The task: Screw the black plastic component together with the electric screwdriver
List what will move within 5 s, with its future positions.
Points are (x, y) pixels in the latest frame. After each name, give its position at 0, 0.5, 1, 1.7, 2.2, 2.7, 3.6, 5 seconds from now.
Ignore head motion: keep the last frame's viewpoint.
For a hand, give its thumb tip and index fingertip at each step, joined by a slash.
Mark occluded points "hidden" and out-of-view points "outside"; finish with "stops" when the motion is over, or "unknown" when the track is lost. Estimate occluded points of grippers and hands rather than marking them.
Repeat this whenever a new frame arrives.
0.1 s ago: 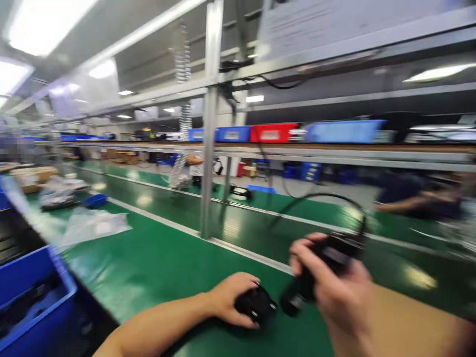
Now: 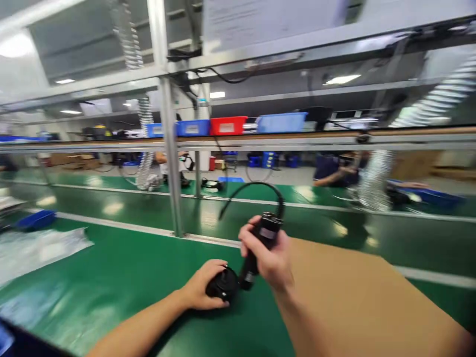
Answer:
black electric screwdriver: (260, 246) (232, 253) (230, 253) (235, 259) (231, 253) (249, 244) (252, 246) (241, 256)
black plastic component: (223, 285) (217, 293) (218, 294) (214, 292) (211, 289) (221, 291) (234, 307) (239, 316)
left hand: (226, 310)/(228, 269) (226, 306)/(229, 275) (225, 304)/(227, 276) (223, 300)/(222, 277) (222, 300)/(221, 276) (225, 308)/(228, 275) (233, 344)/(234, 280) (231, 343)/(230, 277)
right hand: (245, 231)/(252, 225) (216, 245)/(223, 238) (213, 255)/(219, 242) (218, 271)/(219, 257) (211, 260)/(219, 246) (231, 235)/(239, 230) (232, 234)/(241, 234) (223, 252)/(232, 246)

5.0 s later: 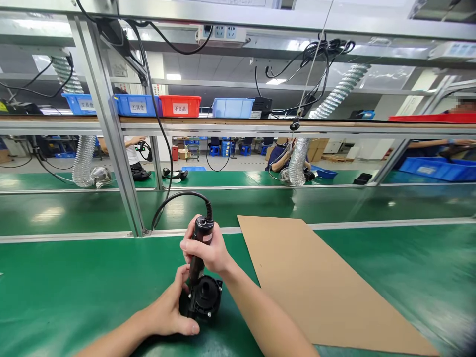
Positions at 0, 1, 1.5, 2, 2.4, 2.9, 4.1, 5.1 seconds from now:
black electric screwdriver: (199, 248) (191, 255) (197, 250) (211, 230) (213, 208) (202, 207) (201, 214) (178, 201)
tool balancer cable hook: (295, 126) (295, 126) (295, 126) (295, 126) (295, 126) (312, 91) (216, 125) (164, 135)
left hand: (196, 331)/(194, 266) (198, 329)/(198, 261) (193, 298)/(200, 269) unknown
right hand: (180, 249)/(191, 239) (174, 260)/(183, 248) (173, 250)/(186, 242) (195, 222)/(203, 212) (263, 195)/(253, 186) (292, 131)/(294, 130) (217, 123)/(225, 129) (159, 161)/(184, 140)

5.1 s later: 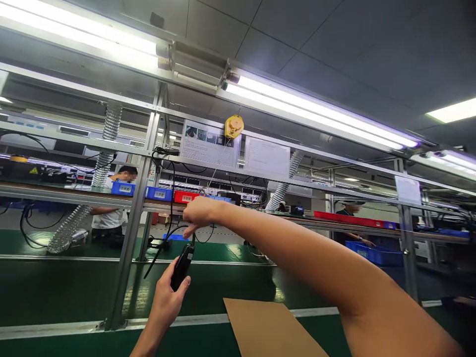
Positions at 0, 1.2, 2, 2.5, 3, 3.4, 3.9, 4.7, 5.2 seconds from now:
black electric screwdriver: (180, 272) (190, 283) (177, 293) (180, 294) (195, 263) (207, 259) (213, 284) (280, 247) (278, 197)
tool balancer cable hook: (190, 223) (197, 241) (220, 232) (197, 223) (200, 225) (214, 224) (220, 222) (290, 216) (266, 212)
left hand: (188, 274)/(180, 257) (201, 283)/(190, 253) (192, 283)/(182, 254) (192, 282)/(183, 256) (202, 255)/(191, 234) (211, 252)/(199, 230) (219, 279)/(190, 255) (186, 275)/(176, 253) (179, 271)/(170, 252)
right hand: (181, 237)/(196, 224) (200, 248)/(200, 244) (227, 243)/(222, 234) (204, 227)/(202, 229) (200, 230)/(206, 232) (214, 229)/(218, 232) (210, 288)/(213, 275) (285, 228)/(288, 231) (289, 195)/(284, 196)

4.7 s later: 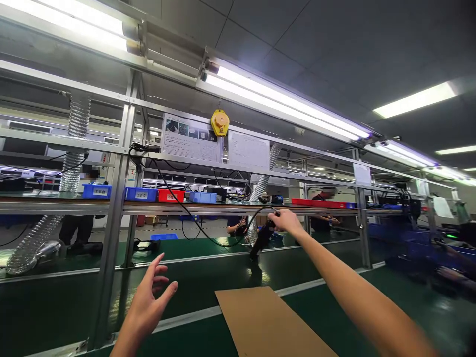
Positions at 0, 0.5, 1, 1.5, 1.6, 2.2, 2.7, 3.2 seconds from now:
black electric screwdriver: (265, 236) (260, 189) (237, 193) (216, 196) stops
black plastic component: outside outside outside outside outside outside outside (82, 348)
flat cardboard sheet: (268, 325) (268, 325) (268, 325) (268, 325) (268, 325) outside outside outside
tool balancer cable hook: (272, 206) (250, 204) (231, 203) (214, 201) stops
left hand: (175, 278)/(163, 256) (167, 275)/(156, 256) (159, 276)/(151, 260) (160, 282)/(154, 265) (164, 286)/(158, 269) outside outside/(93, 343) (93, 353)/(97, 339)
right hand: (268, 217)/(271, 220) (270, 186)/(266, 188) unknown

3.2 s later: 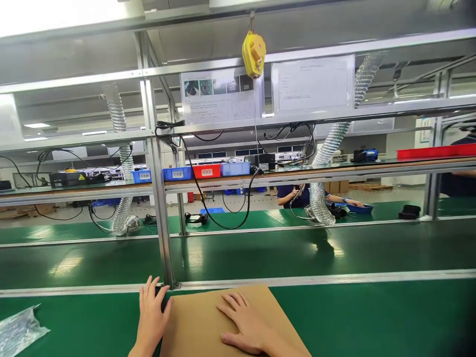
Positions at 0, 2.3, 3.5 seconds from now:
black plastic component: (159, 293) (222, 351) (246, 319)
flat cardboard sheet: (227, 327) outside outside
right hand: (223, 346)/(217, 308) (210, 330)/(211, 321) (245, 294)/(237, 298)

